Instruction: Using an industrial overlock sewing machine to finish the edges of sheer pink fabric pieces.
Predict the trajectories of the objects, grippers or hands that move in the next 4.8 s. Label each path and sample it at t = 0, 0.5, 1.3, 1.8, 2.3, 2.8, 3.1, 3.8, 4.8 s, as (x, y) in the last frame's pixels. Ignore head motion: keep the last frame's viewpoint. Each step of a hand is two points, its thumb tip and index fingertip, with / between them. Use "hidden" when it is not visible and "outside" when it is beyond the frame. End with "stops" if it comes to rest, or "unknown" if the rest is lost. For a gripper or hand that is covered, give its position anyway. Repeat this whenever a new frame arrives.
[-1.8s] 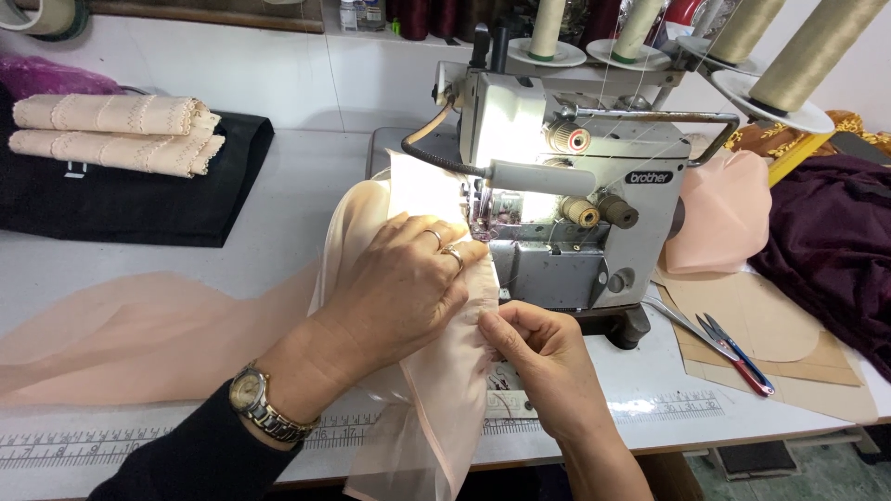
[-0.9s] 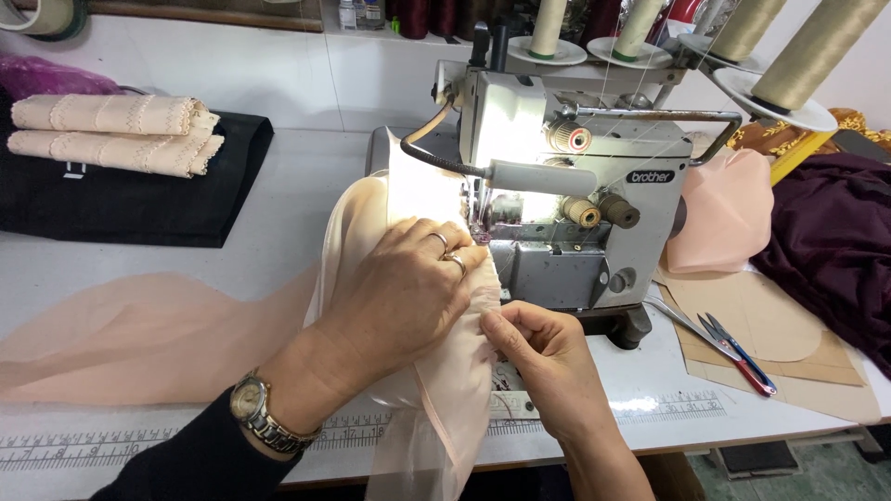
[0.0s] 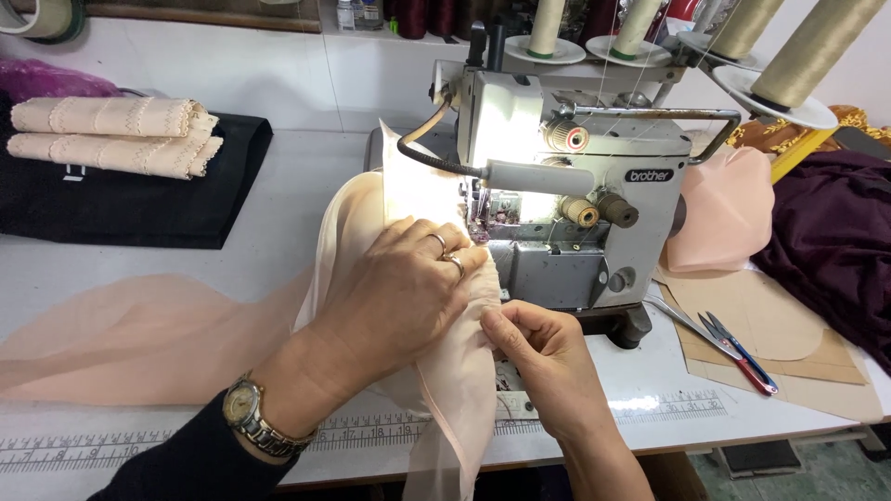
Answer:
sheer pink fabric piece: (394, 306) (391, 301) (391, 299) (390, 294) (389, 293) (386, 289) (385, 290) (385, 285) (384, 281)
left hand: (475, 283)/(483, 261) (467, 269)/(482, 251) (467, 287)/(484, 261) (468, 286)/(481, 253) (466, 275)/(482, 250) (463, 284)/(482, 253) (467, 284)/(486, 253) (463, 283)/(480, 259) (469, 286)/(459, 285)

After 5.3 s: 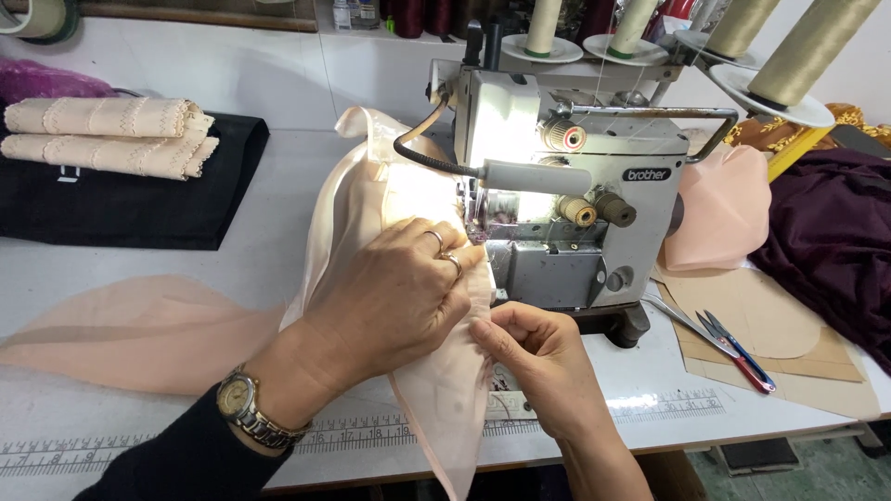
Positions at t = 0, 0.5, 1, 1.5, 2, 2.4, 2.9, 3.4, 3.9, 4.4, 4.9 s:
sheer pink fabric piece: (379, 278) (375, 275) (374, 273) (371, 268) (372, 264) (369, 261) (366, 257) (365, 251) (361, 246) (362, 241) (363, 237)
left hand: (467, 285)/(469, 270) (471, 284)/(478, 255) (466, 292)/(479, 259) (472, 290)/(477, 255) (473, 291)/(481, 252) (473, 282)/(479, 260) (460, 283)/(479, 256) (478, 284)/(477, 272) (452, 278)/(480, 260) (480, 285)/(474, 276) (475, 270)/(477, 261)
right hand: (473, 325)/(465, 339) (473, 326)/(465, 339) (471, 323)/(469, 345) (473, 319)/(467, 344) (474, 317)/(473, 353) (476, 319)/(471, 346) (476, 318)/(475, 356) (474, 316)/(475, 355) (523, 309)/(515, 308) (508, 313)/(485, 280) (508, 309)/(480, 279)

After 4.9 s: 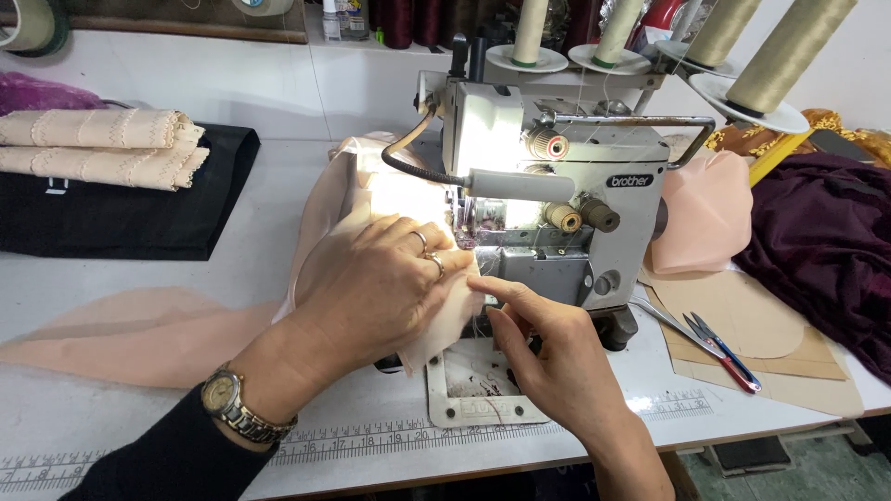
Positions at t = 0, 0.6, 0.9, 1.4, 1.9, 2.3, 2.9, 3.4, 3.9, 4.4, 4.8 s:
sheer pink fabric piece: (351, 246) (349, 247) (351, 243) (350, 239) (349, 239) (349, 235) (349, 232) (343, 227) stops
left hand: (462, 278)/(464, 269) (468, 294)/(473, 265) (446, 293)/(471, 270) (461, 274)/(468, 262) (457, 284)/(471, 277) (455, 296)/(472, 283) (460, 285)/(472, 264) (450, 289)/(462, 269) (423, 284)/(470, 274) (443, 283)/(473, 263) (439, 278)/(470, 263)
right hand: (495, 316)/(468, 287) (495, 303)/(466, 278) (498, 300)/(467, 276) (500, 289)/(465, 261) (507, 286)/(473, 271) (505, 297)/(471, 284) (504, 284)/(473, 271) (505, 285)/(466, 266) (503, 285)/(466, 268) (501, 281)/(465, 260) (519, 269)/(492, 251)

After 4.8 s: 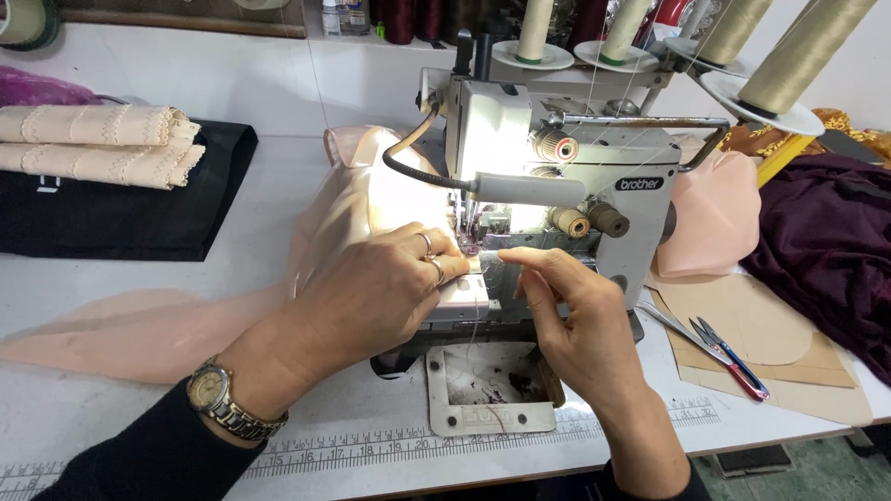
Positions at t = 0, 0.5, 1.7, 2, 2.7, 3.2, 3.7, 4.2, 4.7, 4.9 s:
sheer pink fabric piece: (343, 231) (343, 231) (342, 229) (341, 229) (335, 225) (347, 202) (343, 200) (356, 208) (340, 189) (339, 189)
sheer pink fabric piece: (710, 216) (710, 216) (710, 216) (710, 216) (710, 216) (710, 216) (710, 216) (710, 216) (712, 217) (727, 199)
left hand: (442, 285)/(475, 269) (445, 290)/(479, 267) (444, 280)/(459, 267) (445, 278)/(458, 267) (435, 271)/(443, 269) (433, 268)/(452, 247) (429, 267)/(451, 243) (426, 275)/(430, 277) (404, 264)/(436, 243) (398, 263)/(431, 240)
right hand: (527, 277)/(498, 258) (505, 290)/(475, 266) (511, 290)/(478, 260) (511, 295)/(480, 268) (517, 313)/(492, 291) (594, 328)/(579, 311) (729, 359)/(720, 347) (723, 348)/(716, 333) (693, 279)/(713, 221) (759, 226)/(744, 229)

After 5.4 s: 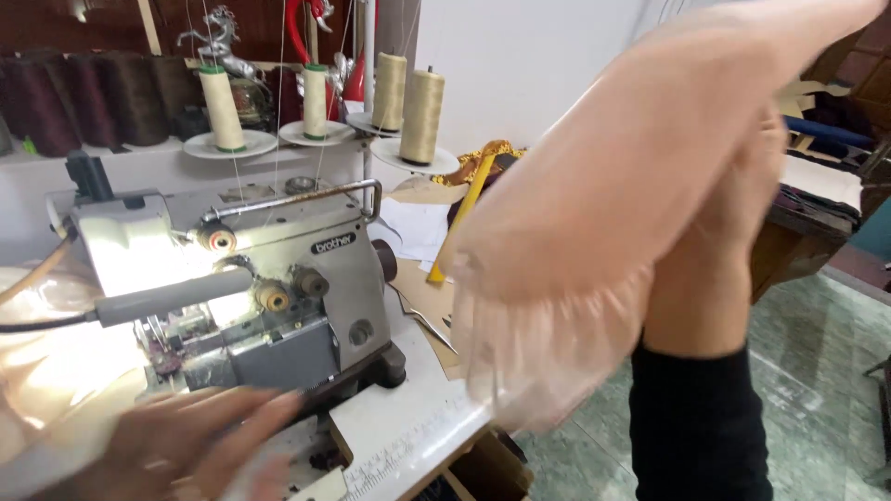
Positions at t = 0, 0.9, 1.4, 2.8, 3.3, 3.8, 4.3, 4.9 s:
sheer pink fabric piece: (613, 223) outside outside outside outside hidden outside outside
left hand: (279, 456)/(287, 398) outside outside outside outside outside outside (94, 408)/(100, 410)
right hand: (689, 101)/(674, 127) outside outside (188, 451)/outside (288, 375)/(277, 390) outside outside outside

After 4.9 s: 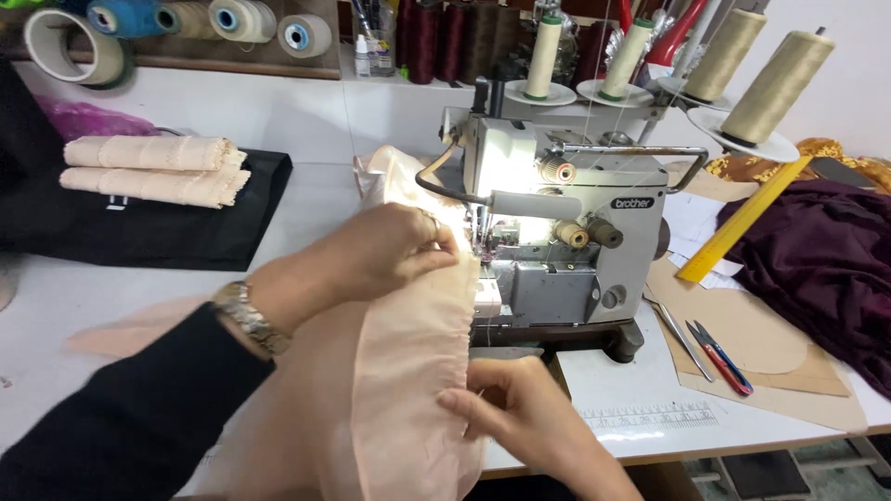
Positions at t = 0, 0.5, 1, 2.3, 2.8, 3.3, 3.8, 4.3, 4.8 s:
sheer pink fabric piece: (390, 383) (417, 376) (412, 375) (438, 372) stops
left hand: (453, 264)/(450, 268) (465, 279)/(469, 255) (453, 272)/(453, 277) (475, 284)/(471, 281) (479, 284)/(479, 274) (482, 280)/(484, 265) (481, 281)/(483, 263) (479, 283)/(484, 271) (475, 274)/(473, 275)
right hand: (437, 397)/(457, 419) (519, 296)/(490, 284) (531, 301)/(494, 269) (521, 290)/(493, 272) (520, 290)/(493, 273) (520, 290)/(496, 273) (519, 287)/(494, 272) (523, 291)/(507, 289) (513, 307)/(515, 359)

